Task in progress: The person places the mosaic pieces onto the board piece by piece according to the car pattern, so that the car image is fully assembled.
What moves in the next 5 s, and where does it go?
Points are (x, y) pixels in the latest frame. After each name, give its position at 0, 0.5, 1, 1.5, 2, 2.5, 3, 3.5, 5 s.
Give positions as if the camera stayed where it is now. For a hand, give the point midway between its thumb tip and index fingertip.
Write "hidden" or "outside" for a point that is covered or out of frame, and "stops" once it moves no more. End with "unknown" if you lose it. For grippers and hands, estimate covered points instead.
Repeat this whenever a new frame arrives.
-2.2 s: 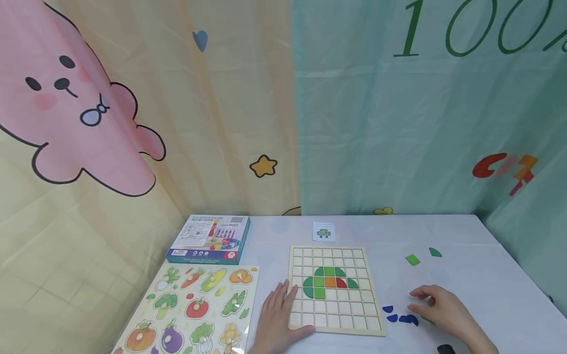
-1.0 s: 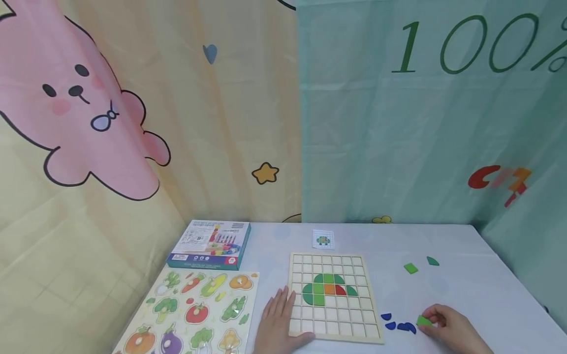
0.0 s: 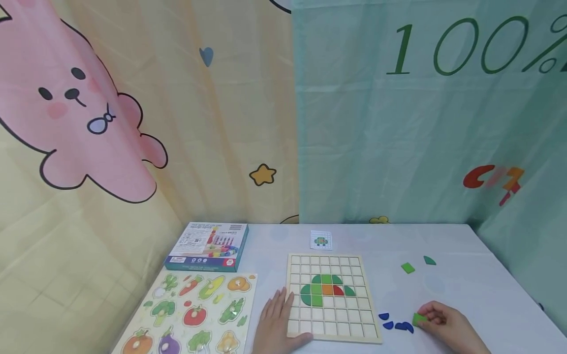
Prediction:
light green square tile: (420, 320) (392, 304) (344, 299) (329, 298) stops
light green square tile: (408, 267) (408, 267) (408, 267) (408, 267) (408, 267) (408, 267) (408, 267) (407, 268) (410, 279)
right hand: (415, 319) (387, 308) (341, 302) (328, 300) (327, 301) (329, 304) (356, 300) (411, 274) (410, 282)

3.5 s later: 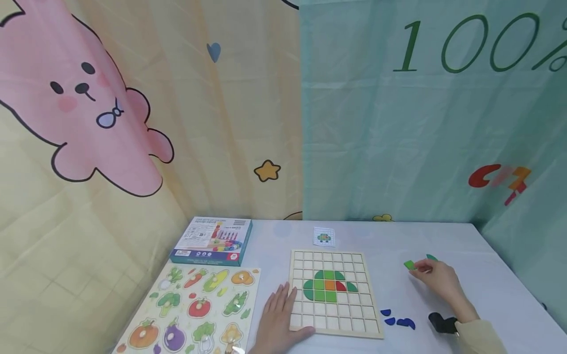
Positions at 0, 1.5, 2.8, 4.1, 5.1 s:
light green square tile: (410, 265) (412, 277) (343, 295) stops
right hand: (414, 272) (413, 280) (343, 298) (342, 298) (405, 268)

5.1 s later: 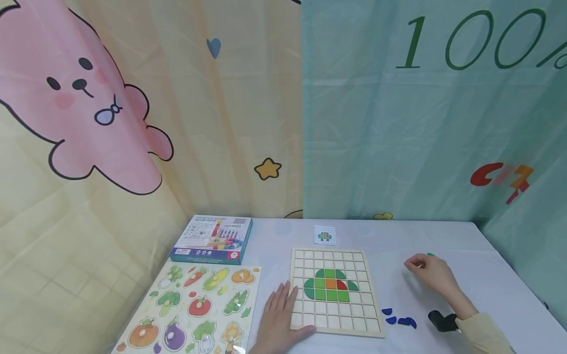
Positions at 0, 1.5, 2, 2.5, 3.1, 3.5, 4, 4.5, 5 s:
dark green quarter-circle tile: (431, 255) hidden hidden hidden (389, 275) (364, 286) (356, 295) stops

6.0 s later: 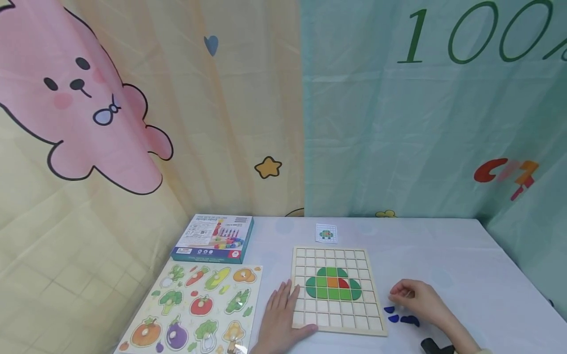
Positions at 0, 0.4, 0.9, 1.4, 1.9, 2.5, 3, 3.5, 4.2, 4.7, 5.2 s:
blue semicircle tile: (389, 310) (388, 309) (389, 303) (390, 302) (390, 301) (394, 301) (377, 293) (351, 295) (324, 301) stops
right hand: (390, 299) (388, 308) (388, 307) (388, 307) (387, 306) (387, 305) (372, 298) (346, 301) (319, 307) stops

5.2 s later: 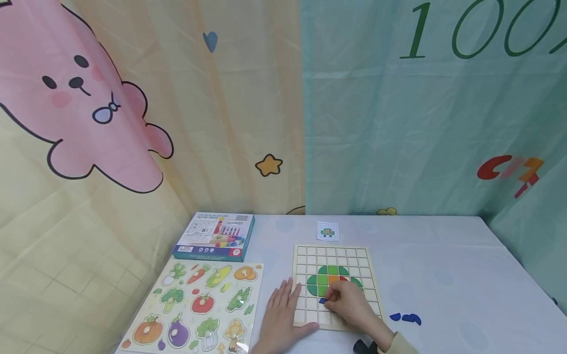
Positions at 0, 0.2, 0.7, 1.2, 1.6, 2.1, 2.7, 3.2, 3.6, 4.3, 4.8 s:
blue semicircle tile: (395, 317) (395, 317) (395, 317) (395, 317) (395, 317) (393, 314) (391, 313) (360, 303) (330, 305) (323, 305) (323, 305)
right hand: (323, 306) (323, 306) (351, 307) (394, 313) (395, 320) (392, 319) (392, 318) (359, 309) (330, 310) (322, 309) (321, 309)

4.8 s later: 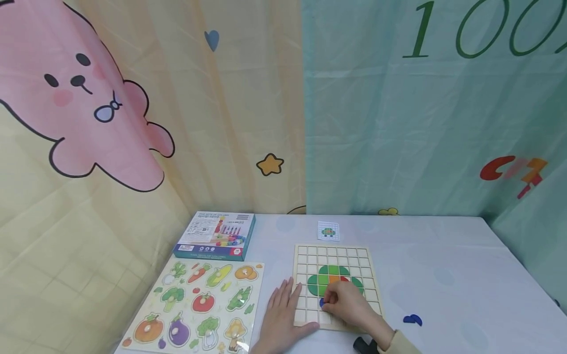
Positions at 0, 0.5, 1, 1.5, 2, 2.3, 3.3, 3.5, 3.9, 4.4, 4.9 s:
blue semicircle tile: (417, 319) (417, 319) (417, 319) (417, 319) (413, 317) (413, 317) (408, 308) (384, 304) (356, 303) (348, 303) (348, 303)
right hand: (321, 310) (328, 307) (375, 306) (408, 321) (410, 322) (410, 321) (407, 312) (385, 308) (356, 307) (347, 307) (351, 307)

